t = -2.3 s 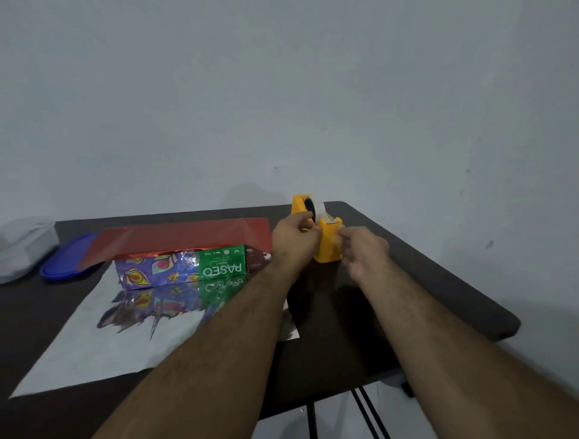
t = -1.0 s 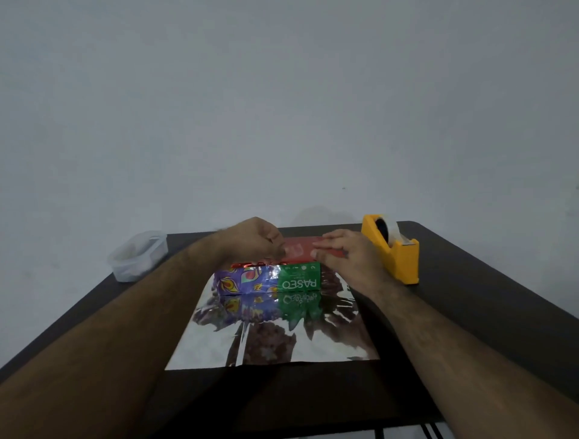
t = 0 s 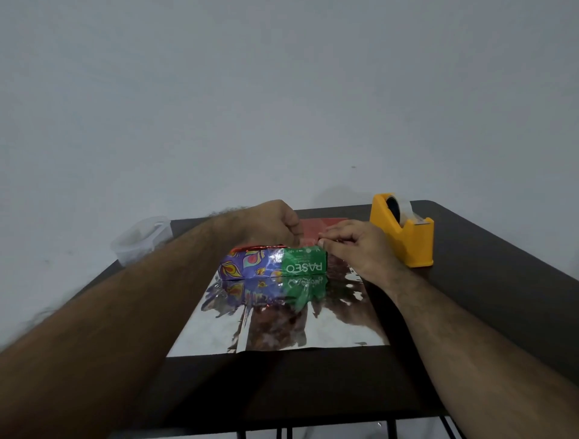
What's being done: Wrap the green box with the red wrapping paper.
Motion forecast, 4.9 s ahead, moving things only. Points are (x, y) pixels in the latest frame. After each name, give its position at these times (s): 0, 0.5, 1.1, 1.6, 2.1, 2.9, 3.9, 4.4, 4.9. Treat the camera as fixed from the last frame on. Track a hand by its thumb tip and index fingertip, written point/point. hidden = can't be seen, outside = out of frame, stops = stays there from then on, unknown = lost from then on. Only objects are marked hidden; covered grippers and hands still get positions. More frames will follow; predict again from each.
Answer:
red foil wrapping paper: (276, 297) (285, 298) (288, 299) (287, 298) (297, 298) (291, 299) (293, 299) (261, 236) (261, 236)
left hand: (300, 243)/(298, 242) (303, 244)/(287, 241) (303, 247)/(298, 244) (295, 233)/(291, 230) (308, 247)/(309, 243) (302, 247)/(305, 246) (308, 257)/(318, 238) (364, 234)/(365, 233) (399, 211)/(399, 228)
right hand: (322, 242)/(321, 234) (325, 242)/(322, 235) (315, 238)/(322, 237) (323, 236)/(322, 235) (318, 244)/(316, 237) (316, 245)/(320, 241) (319, 248)/(320, 240) (399, 202)/(403, 197) (399, 241)/(423, 249)

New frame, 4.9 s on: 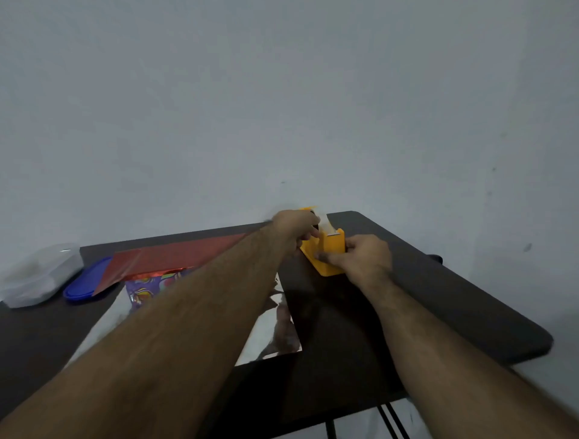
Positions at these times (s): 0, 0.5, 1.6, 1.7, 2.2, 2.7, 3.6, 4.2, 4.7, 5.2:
red foil wrapping paper: (172, 257) (172, 257) (172, 257) (172, 257) (172, 257) (172, 257) (172, 257) (172, 257) (175, 324) (173, 327)
piece of clear tape: hidden hidden hidden (331, 242) (224, 229) (150, 243) (134, 248) (129, 263) (146, 272) (142, 273)
left hand: (315, 223)/(316, 239) (323, 232)/(320, 229) (337, 260)/(328, 257) (331, 245)/(322, 245) (222, 224)/(222, 231) (143, 249)/(141, 257) (109, 249)/(123, 259) (107, 272)/(107, 276) (133, 276)/(128, 276) (131, 277)/(115, 284)
right hand: (315, 251)/(337, 257) (327, 267)/(346, 250) (331, 269)/(339, 256) (332, 270)/(341, 253) (295, 219)/(295, 214) (147, 251)/(159, 249) (146, 245)/(156, 248) (166, 248)/(177, 256) (152, 267)/(163, 264) (143, 262)/(165, 270)

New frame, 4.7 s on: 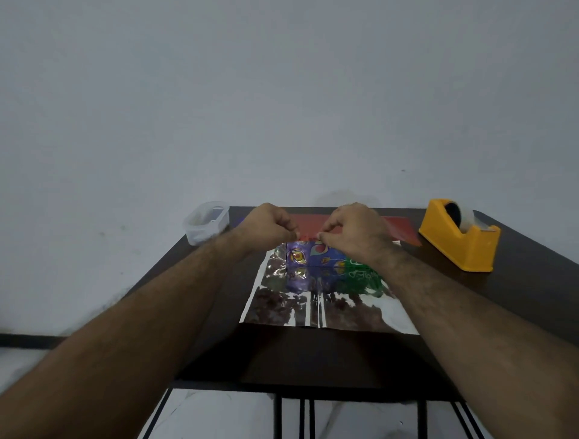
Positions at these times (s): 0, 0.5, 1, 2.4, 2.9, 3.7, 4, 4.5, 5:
green and purple Paseo tissue box: (317, 254) (317, 254) (317, 254) (317, 254) (317, 254) (330, 262) (346, 263) hidden hidden
red foil wrapping paper: (324, 285) (322, 287) (323, 286) (320, 285) (323, 286) (338, 290) (352, 289) (359, 275) (334, 285)
left hand: (296, 238)/(293, 237) (292, 238)/(287, 241) (303, 235)/(286, 236) (272, 239)/(283, 234) (293, 236)/(296, 234) (309, 242)/(302, 227) (318, 221)/(307, 235) (311, 245)/(316, 248) (307, 249)/(320, 250)
right hand: (315, 233)/(322, 232) (310, 227)/(324, 237) (316, 236)/(326, 233) (309, 244)/(306, 234) (310, 242)/(310, 237) (334, 254)/(330, 234) (367, 229)/(355, 223) (334, 248)/(361, 246) (362, 266)/(320, 250)

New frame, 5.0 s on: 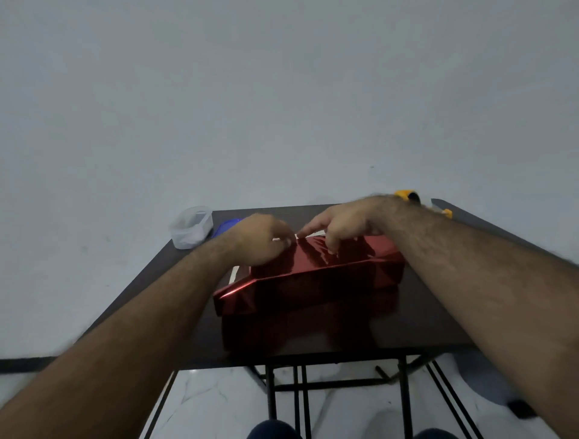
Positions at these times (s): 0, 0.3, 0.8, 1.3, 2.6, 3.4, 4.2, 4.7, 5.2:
red foil wrapping paper: (312, 272) (310, 270) (306, 276) (321, 260) (332, 271) (326, 256) (318, 274) (314, 276) (323, 275)
left hand: (285, 239)/(296, 240) (258, 228)/(270, 229) (261, 246)/(251, 237) (305, 264)/(298, 238) (315, 285)/(313, 242) (288, 216)/(282, 172) (264, 237)/(266, 233) (247, 248)/(254, 251) (321, 267)/(306, 236)
right hand: (334, 250)/(297, 239) (333, 219)/(316, 222) (319, 239)/(310, 239) (302, 222)/(302, 233) (320, 232)/(318, 226) (328, 200)/(308, 185) (328, 289)/(329, 261) (328, 291)/(339, 255) (324, 293)/(336, 251)

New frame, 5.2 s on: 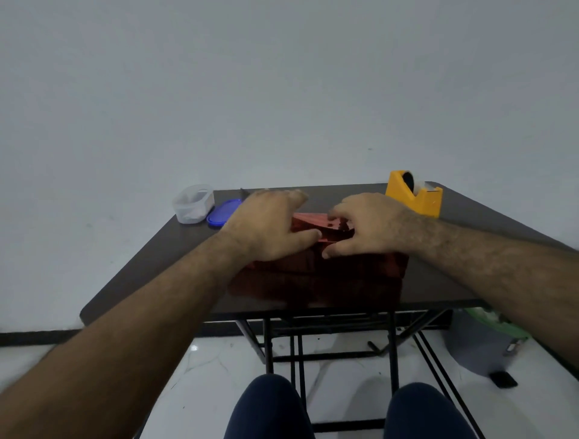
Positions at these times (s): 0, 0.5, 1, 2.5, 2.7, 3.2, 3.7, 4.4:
red foil wrapping paper: (318, 243) (315, 241) (305, 231) (288, 242) (286, 241) (304, 234) (308, 232) (317, 213)
left hand: (317, 232)/(304, 206) (291, 236)/(275, 224) (358, 253)/(341, 219) (225, 222)/(230, 221) (201, 213)/(209, 202) (296, 249)/(290, 221) (300, 244)/(297, 225) (315, 223)/(313, 211)
right hand: (319, 256)/(331, 222) (343, 251)/(365, 227) (368, 203)/(387, 209) (287, 269)/(293, 229) (286, 266)/(295, 226) (299, 254)/(315, 222) (304, 251)/(320, 225) (315, 231)/(324, 211)

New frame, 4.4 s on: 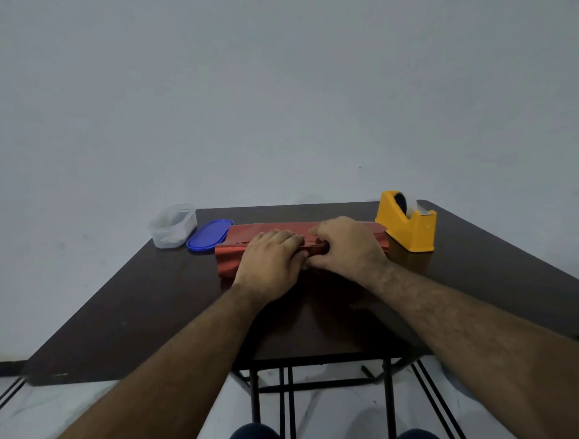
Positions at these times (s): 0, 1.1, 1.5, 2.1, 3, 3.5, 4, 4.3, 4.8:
piece of clear tape: hidden hidden hidden hidden hidden hidden (430, 225) (382, 210) (318, 209)
left hand: (302, 251)/(300, 237) (307, 255)/(300, 231) (309, 253)/(301, 229) (311, 256)/(303, 232) (312, 256)/(303, 232) (311, 256)/(303, 233) (310, 257)/(302, 233) (312, 258)/(304, 235) (304, 256)/(285, 209)
right hand: (303, 260)/(313, 237) (312, 252)/(311, 232) (367, 192)/(369, 198) (431, 208)/(436, 217) (425, 213)/(420, 211) (425, 222)/(424, 219) (425, 238)/(430, 233) (388, 211)/(387, 212) (318, 216)/(316, 211)

